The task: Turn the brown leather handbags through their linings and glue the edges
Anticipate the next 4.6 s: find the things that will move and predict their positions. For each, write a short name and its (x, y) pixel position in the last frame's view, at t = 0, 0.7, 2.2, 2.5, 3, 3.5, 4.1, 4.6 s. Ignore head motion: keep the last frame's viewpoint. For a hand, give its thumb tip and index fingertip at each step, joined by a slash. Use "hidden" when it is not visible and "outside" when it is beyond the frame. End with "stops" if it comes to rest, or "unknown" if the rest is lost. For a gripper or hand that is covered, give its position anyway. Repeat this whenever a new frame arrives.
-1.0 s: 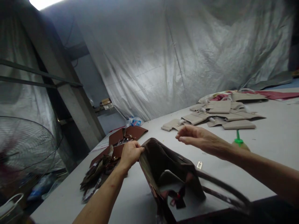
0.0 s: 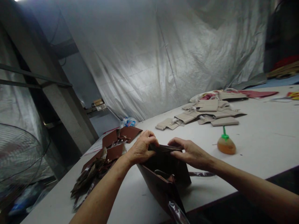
brown leather handbag: (164, 175) (165, 175) (161, 171) (160, 171) (159, 169) (160, 169) (162, 169) (161, 171)
left hand: (153, 152)/(159, 149) (156, 148)/(155, 149) (146, 148)/(148, 145) (141, 149)/(142, 146) (144, 146)/(143, 147) (144, 144)/(143, 147) (146, 143)/(144, 146) (138, 156)/(140, 148)
right hand: (174, 153)/(169, 150) (173, 151)/(171, 149) (161, 142)/(161, 143) (162, 142)/(162, 143) (162, 141)/(162, 143) (162, 142)/(163, 143) (153, 145)/(154, 144) (152, 142)/(156, 145)

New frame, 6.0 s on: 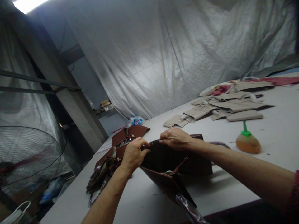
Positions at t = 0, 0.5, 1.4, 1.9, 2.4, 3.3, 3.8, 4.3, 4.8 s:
right hand: (160, 141)/(164, 144) (160, 141)/(164, 143) (161, 142)/(165, 144) (156, 143)/(152, 142) (153, 145)/(152, 148) (150, 145)/(147, 146) (150, 145)/(150, 147) (150, 144)/(151, 147) (151, 147)/(150, 149)

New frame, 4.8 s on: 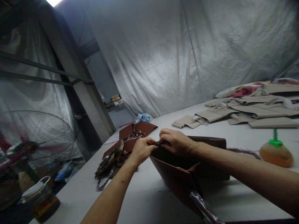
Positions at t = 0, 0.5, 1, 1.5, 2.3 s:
right hand: (163, 144)/(161, 145) (162, 140)/(163, 145) (163, 142)/(162, 143) (165, 141)/(163, 142) (168, 142)/(168, 144)

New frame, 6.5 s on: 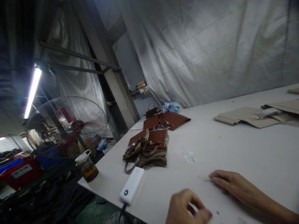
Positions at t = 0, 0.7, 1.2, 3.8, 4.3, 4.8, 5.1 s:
brown leather handbag: (149, 149) (153, 148) (224, 142) hidden outside outside outside
right hand: (211, 179)/(212, 184) (214, 178)/(213, 183) (217, 168)/(213, 159) unknown

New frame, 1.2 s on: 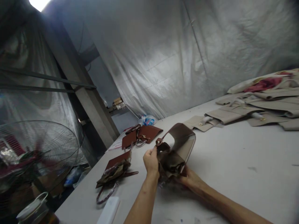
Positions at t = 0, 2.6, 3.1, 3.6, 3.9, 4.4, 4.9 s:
brown leather handbag: (175, 152) (251, 156) outside outside outside outside outside
right hand: (176, 177)/(175, 168) (271, 157)/(244, 152) outside/(200, 203) unknown

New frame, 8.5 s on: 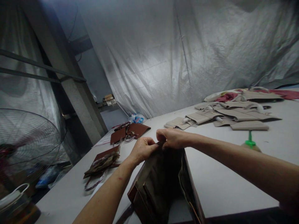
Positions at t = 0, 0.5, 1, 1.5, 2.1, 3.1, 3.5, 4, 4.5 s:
brown leather handbag: (166, 185) (173, 187) (173, 187) (164, 183) (166, 185) (166, 181) (166, 181) (161, 182) (161, 182)
left hand: (158, 146)/(156, 149) (156, 149)/(156, 152) (151, 146)/(151, 149) (135, 154)/(134, 147) (154, 155)/(160, 147) (154, 146)/(153, 149) (154, 145)/(152, 148) (138, 152)/(141, 141) (144, 146)/(142, 147)
right hand: (166, 148)/(162, 142) (170, 147)/(167, 145) (166, 145)/(162, 139) (181, 161)/(172, 145) (185, 159)/(182, 154) (178, 143)/(175, 142) (169, 142)/(172, 147) (163, 143)/(160, 138) (163, 143)/(159, 139)

